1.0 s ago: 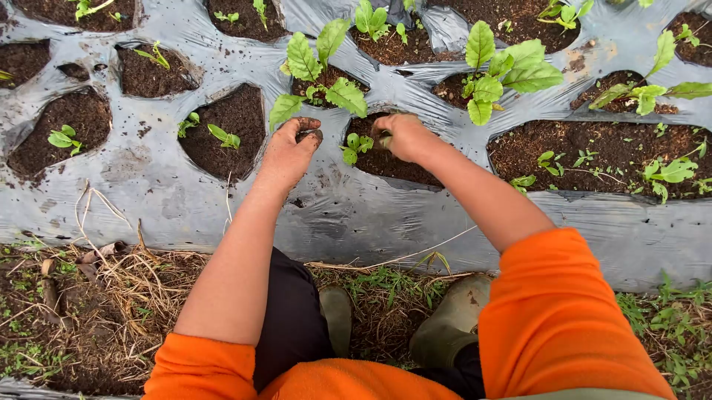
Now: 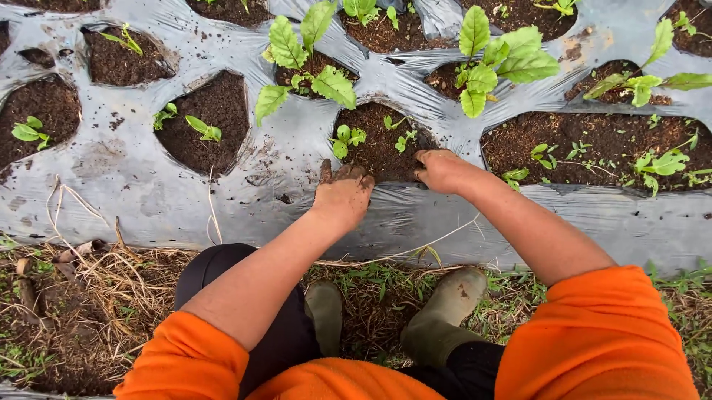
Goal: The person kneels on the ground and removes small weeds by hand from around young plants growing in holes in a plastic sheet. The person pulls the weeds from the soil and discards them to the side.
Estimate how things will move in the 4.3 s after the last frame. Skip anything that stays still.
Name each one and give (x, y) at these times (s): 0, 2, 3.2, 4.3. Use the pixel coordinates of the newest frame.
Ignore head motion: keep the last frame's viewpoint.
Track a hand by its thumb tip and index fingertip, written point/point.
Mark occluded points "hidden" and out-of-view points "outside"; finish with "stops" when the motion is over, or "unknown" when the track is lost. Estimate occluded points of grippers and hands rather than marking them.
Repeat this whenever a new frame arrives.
left hand: (362, 197)/(368, 181) (359, 182)/(363, 166) (382, 180)/(391, 165) (373, 174)/(375, 158)
right hand: (418, 171)/(421, 157) (352, 110)/(364, 109) (421, 151)/(422, 150) (476, 78)/(477, 88)

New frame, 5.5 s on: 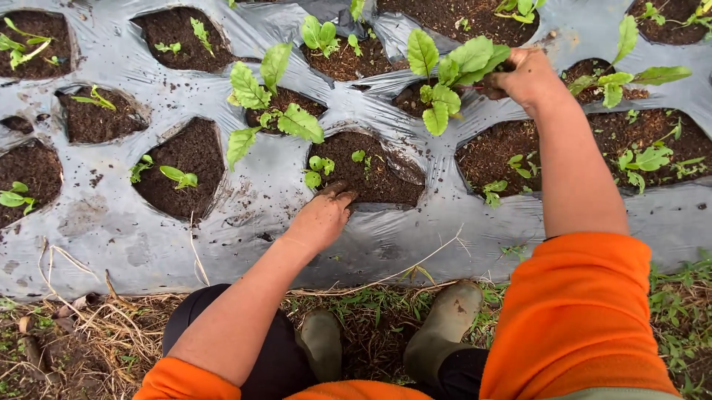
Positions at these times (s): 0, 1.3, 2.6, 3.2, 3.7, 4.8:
bunch of small muddy weeds: (496, 80) (475, 132) (537, 154) hidden hidden hidden
right hand: (489, 86)/(486, 68) (473, 128)/(475, 115) (546, 165)/(553, 150) (523, 185)/(535, 169) (526, 170)/(535, 156) (475, 149)/(478, 133)

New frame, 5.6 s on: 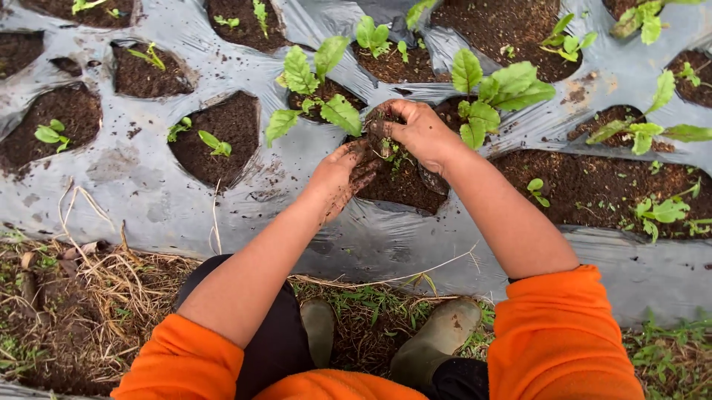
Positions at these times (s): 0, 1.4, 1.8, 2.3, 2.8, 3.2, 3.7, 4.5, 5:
left hand: (361, 152)/(366, 142) (118, 357)/(107, 349) (139, 337)/(137, 330) (195, 282)/(173, 281) (245, 238)/(200, 208) (307, 137)/(302, 130) (288, 124)/(293, 126) (321, 144)/(318, 138) (304, 133)/(289, 106)
right hand: (368, 129)/(366, 116) (121, 315)/(90, 315) (123, 314)/(112, 314) (204, 255)/(193, 248) (254, 211)/(249, 204) (368, 127)/(357, 116) (337, 104)/(333, 96) (345, 138)/(346, 129) (313, 112)/(310, 99)

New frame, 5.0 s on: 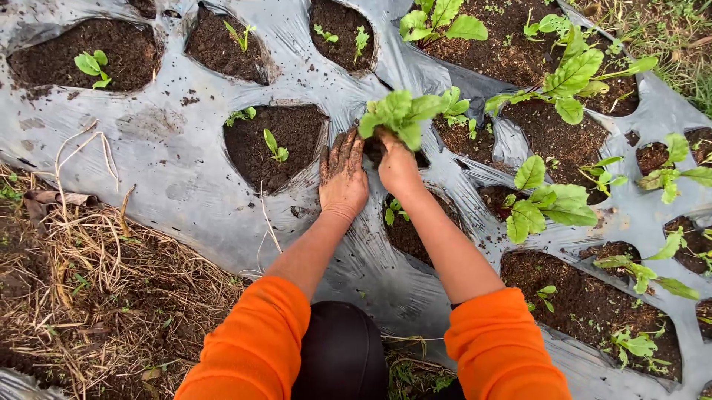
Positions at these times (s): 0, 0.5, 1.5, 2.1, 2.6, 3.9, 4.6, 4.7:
left hand: (363, 167)/(359, 136) (365, 165)/(360, 138) (366, 165)/(358, 134) (365, 166)/(359, 137) (364, 166)/(356, 139) (362, 167)/(358, 158) (373, 161)/(361, 148) (373, 160)/(362, 148)
right hand: (379, 150)/(378, 136) (380, 155)/(380, 141) (399, 140)/(405, 140) (402, 128)/(407, 127) (390, 121)/(385, 114) (483, 120)/(487, 114) (485, 130)/(487, 129) (477, 141)/(483, 140)

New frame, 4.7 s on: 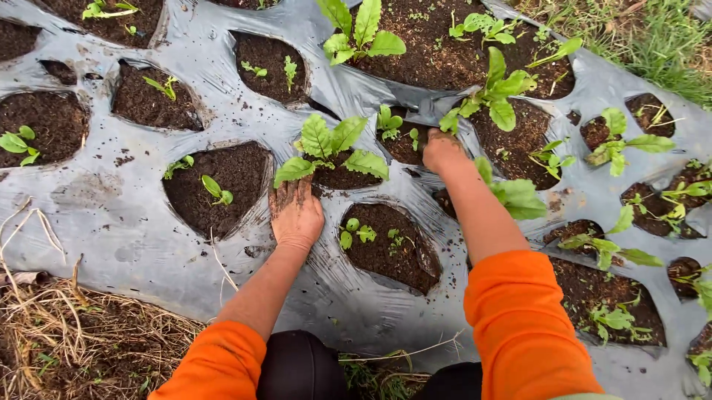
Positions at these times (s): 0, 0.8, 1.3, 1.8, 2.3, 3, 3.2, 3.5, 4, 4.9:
left hand: (319, 186)/(309, 174) (320, 191)/(305, 166) (314, 191)/(304, 163) (313, 192)/(308, 171) (314, 192)/(311, 175) (315, 191)/(313, 174) (316, 191)/(313, 171) (316, 192)/(310, 172) (316, 192)/(311, 174) (320, 223)/(310, 190)
right hand: (427, 145)/(434, 142) (383, 146)/(376, 139) (386, 155)/(379, 144) (409, 164)/(396, 160) (440, 143)/(444, 136) (397, 150)/(399, 140) (410, 147)/(412, 141) (420, 134)/(417, 127) (428, 157)/(423, 153) (412, 259)/(400, 243)

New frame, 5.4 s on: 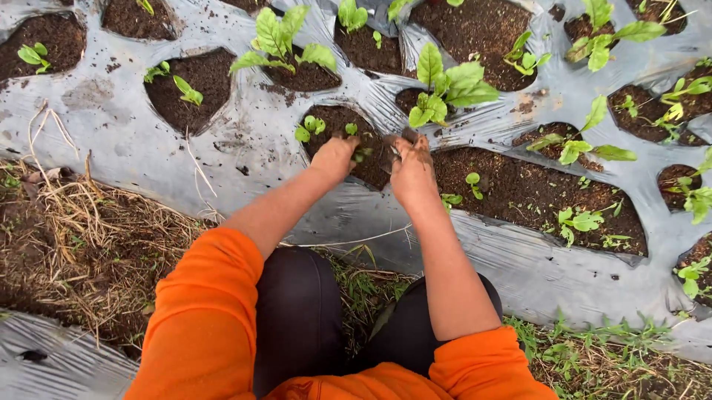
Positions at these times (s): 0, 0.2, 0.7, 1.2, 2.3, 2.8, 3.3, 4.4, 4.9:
left hand: (354, 167)/(353, 144) (337, 151)/(338, 141) (334, 143)/(340, 134) (343, 158)/(343, 148) (341, 151)/(343, 143) (323, 153)/(324, 143) (333, 149)/(332, 138) (343, 144)/(345, 135) (328, 132)/(332, 128)
right hand: (396, 162)/(394, 149) (399, 155)/(396, 140) (413, 137)/(405, 125) (437, 138)/(428, 128) (432, 131)/(429, 120) (423, 133)/(420, 122) (430, 131)/(426, 120) (430, 132)/(426, 121) (439, 133)/(434, 121)

